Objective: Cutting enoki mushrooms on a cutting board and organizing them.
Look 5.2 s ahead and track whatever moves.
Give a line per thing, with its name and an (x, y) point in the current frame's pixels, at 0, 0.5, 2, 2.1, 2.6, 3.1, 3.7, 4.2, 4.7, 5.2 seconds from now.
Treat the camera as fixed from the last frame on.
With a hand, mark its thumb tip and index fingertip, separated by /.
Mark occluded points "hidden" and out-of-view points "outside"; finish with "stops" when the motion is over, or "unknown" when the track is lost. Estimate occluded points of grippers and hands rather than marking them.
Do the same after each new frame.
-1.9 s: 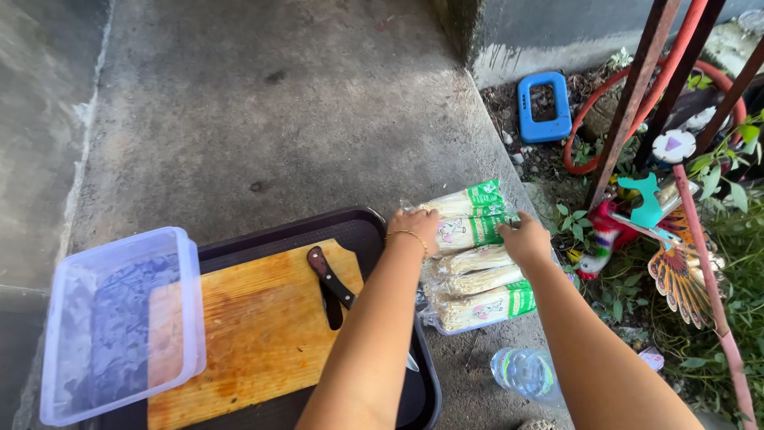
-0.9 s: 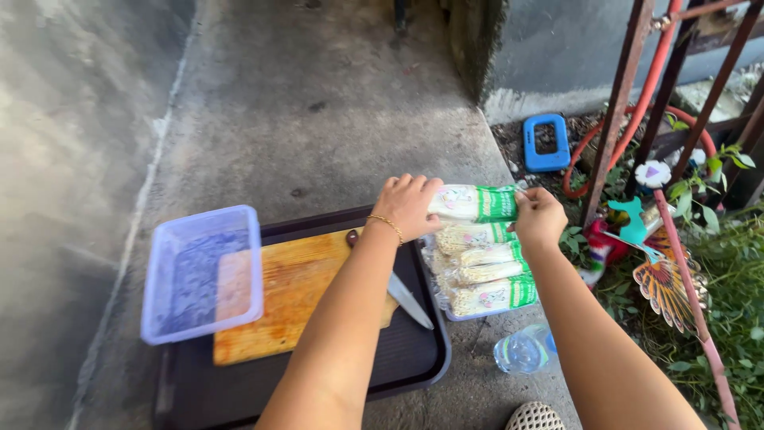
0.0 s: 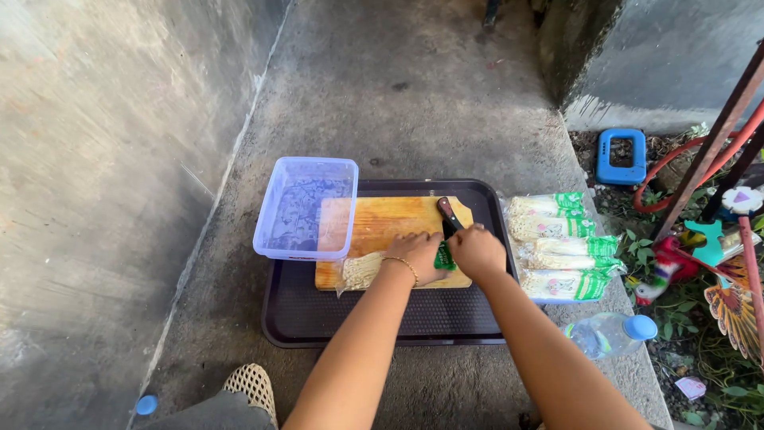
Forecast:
clear and green plastic enoki packet: (400, 265) (400, 267) (398, 259) (398, 260) (401, 262) (400, 265) (411, 256) (436, 255) (436, 246) (436, 254)
bunch of white enoki mushrooms: (380, 268) (381, 270) (398, 270) (398, 270) (400, 271) (401, 274) (410, 264) (434, 264) (430, 260) (432, 270)
kitchen knife with dark handle: (460, 232) (462, 225) (458, 216) (460, 222) (443, 226) (433, 224) (477, 219) (463, 254) stops
left hand: (450, 278)/(437, 241) (449, 246)/(439, 237) (388, 201)/(384, 203) (386, 201)/(383, 205) (395, 205)/(393, 206) (384, 207)/(383, 206) (393, 198)/(394, 196) (437, 191)/(436, 191) (431, 191)/(423, 199) (417, 191)/(414, 201)
right hand: (454, 237)/(458, 242) (458, 229)/(470, 222) (473, 236)/(475, 225) (470, 243)/(466, 223) (458, 241)/(442, 225) (443, 236)/(430, 223) (485, 240)/(481, 220) (456, 204)/(467, 197) (453, 205)/(453, 212) (470, 228)/(469, 228)

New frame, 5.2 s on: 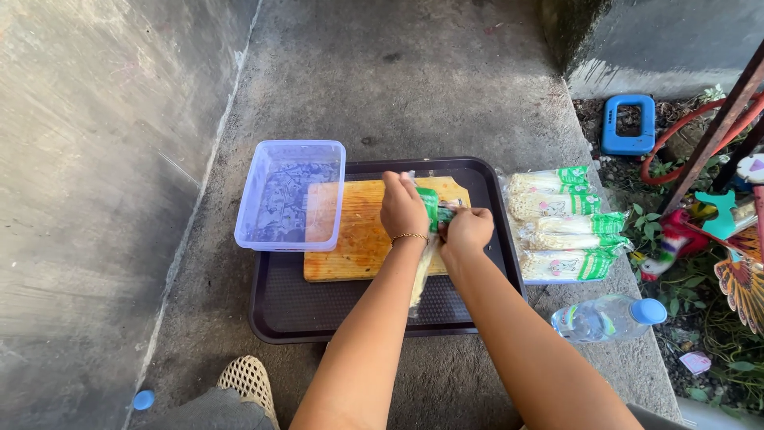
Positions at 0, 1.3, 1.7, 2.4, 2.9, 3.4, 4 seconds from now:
clear and green plastic enoki packet: (427, 239) (432, 237) (433, 244) (432, 234) (434, 228) (447, 209) (446, 176)
bunch of white enoki mushrooms: (424, 257) (433, 247) (433, 253) (429, 243) (429, 239) (442, 216) (436, 177)
left hand: (404, 173)/(402, 183) (406, 166)/(415, 169) (424, 165)/(427, 166) (444, 172)/(443, 174) (449, 179)/(441, 193) (443, 186)/(439, 212) (377, 161)/(379, 166)
right hand: (463, 210)/(462, 210) (436, 201)/(436, 184) (429, 208)/(423, 189) (444, 196)/(438, 186) (460, 186)/(452, 189) (494, 169)/(481, 177) (511, 172)/(489, 165)

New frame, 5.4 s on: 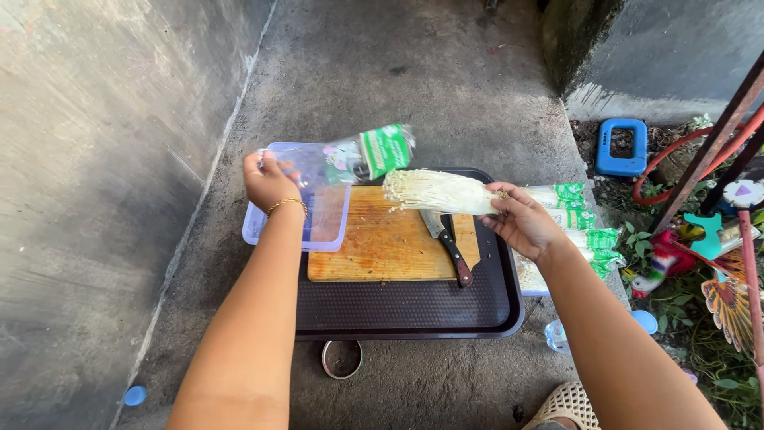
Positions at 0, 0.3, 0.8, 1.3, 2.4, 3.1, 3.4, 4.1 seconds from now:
clear and green plastic enoki packet: (349, 158) (327, 145) (334, 153) (436, 157) (598, 224) (616, 244) stops
bunch of white enoki mushrooms: (442, 192) (407, 225) (398, 238) (403, 231) (403, 231) (403, 231) (403, 231) (388, 232)
left hand: (268, 151)/(270, 152) (243, 156)/(247, 160) (252, 159)/(256, 163) (365, 151)/(364, 152) (547, 167)/(532, 169) (493, 143)/(486, 148) (426, 162)/(423, 154) (416, 250)/(413, 214)
right hand: (495, 199)/(489, 187) (454, 222)/(448, 213) (432, 230)/(430, 227) (467, 165)/(464, 168) (615, 231)/(619, 237) (568, 199)/(580, 185) (470, 214)/(467, 210) (446, 243)/(456, 225)

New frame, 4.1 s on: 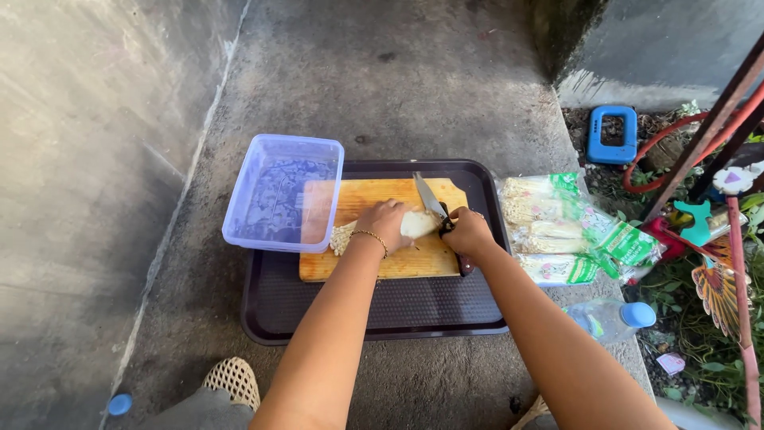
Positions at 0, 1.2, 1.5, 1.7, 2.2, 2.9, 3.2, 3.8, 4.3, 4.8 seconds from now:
kitchen knife with dark handle: (444, 220) (438, 229) (437, 227) (435, 223) (429, 223) (456, 263) (487, 245) (464, 204) stops
brownish enoki root end: hidden hidden hidden hidden hidden (424, 207) (424, 207) (425, 207) (444, 190) (474, 179)
left hand: (412, 246)/(409, 209) (406, 226)/(389, 199) (405, 227)/(393, 201) (405, 226)/(395, 201) (404, 228)/(391, 200) (406, 227)/(391, 199) (406, 224)/(390, 197) (406, 226)/(393, 198) (406, 225)/(393, 197) (409, 216)/(386, 183)
right hand: (443, 238)/(453, 219) (443, 237)/(456, 240) (437, 237)/(452, 241) (436, 238)/(448, 238) (429, 234)/(443, 235) (454, 264)/(466, 271) (480, 247)/(495, 250) (435, 220)/(425, 187) (452, 205)/(449, 183) (420, 197)/(416, 212)

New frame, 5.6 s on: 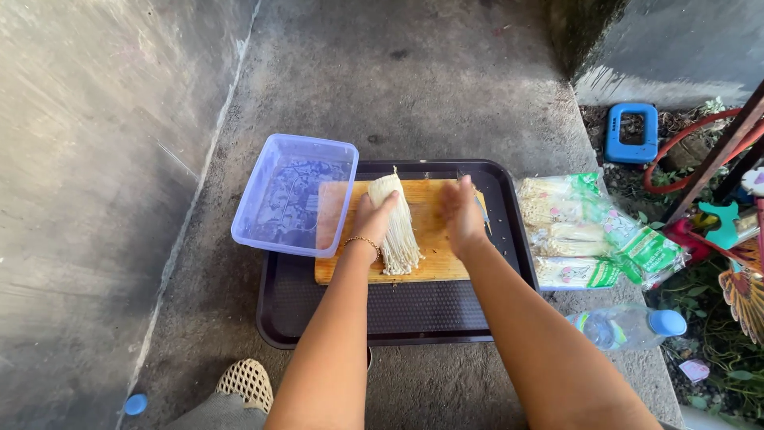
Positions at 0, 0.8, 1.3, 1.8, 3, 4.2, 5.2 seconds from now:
bunch of white enoki mushrooms: (395, 223) (417, 225) (424, 224) (423, 225) (421, 222) (473, 216) (436, 206)
small cluster of enoki mushrooms: hidden hidden hidden hidden hidden (386, 230) (400, 208)
left hand: (396, 193)/(387, 195) (420, 182)/(419, 187) (421, 180)/(415, 184) (417, 180)/(414, 190) (418, 180)/(407, 185) (392, 187)/(384, 197) (406, 186)/(382, 180)
right hand: (467, 179)/(444, 183) (427, 184)/(419, 182) (430, 183)/(422, 180) (427, 184)/(421, 181) (427, 190)/(428, 183) (489, 178)/(474, 183) (440, 171)/(432, 177)

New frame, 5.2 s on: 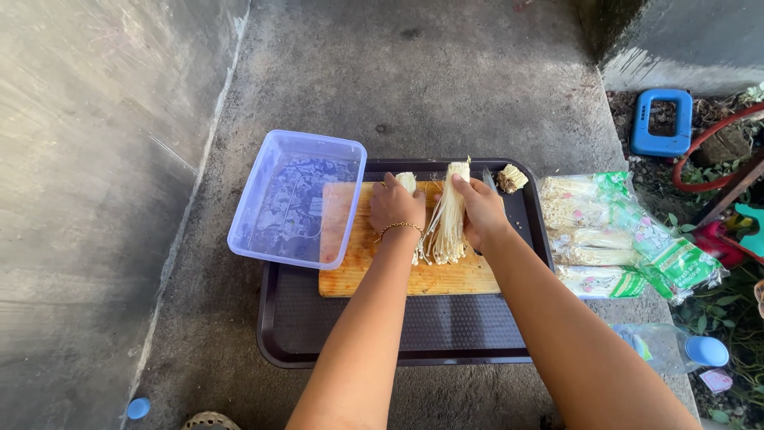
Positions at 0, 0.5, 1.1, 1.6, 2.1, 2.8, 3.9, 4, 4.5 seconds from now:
bunch of white enoki mushrooms: (451, 214) (446, 217) (453, 228) (458, 233) (448, 231) (448, 225) (483, 247) (492, 234) (462, 235)
small cluster of enoki mushrooms: (412, 219) (413, 227) (426, 261) stops
left hand: (419, 190)/(392, 182) (414, 198)/(404, 179) (457, 183)/(443, 184) (454, 189)/(442, 191) (445, 184)/(435, 182) (444, 177)/(433, 176) (440, 188)/(422, 195) (437, 197)/(417, 193) (445, 199)/(412, 181)
right hand: (457, 175)/(448, 180) (465, 183)/(443, 185) (461, 192)/(446, 190) (458, 196)/(450, 201) (448, 189)/(439, 191) (451, 187)/(442, 187) (487, 197)/(475, 212) (499, 186)/(497, 199) (446, 208)/(466, 189)

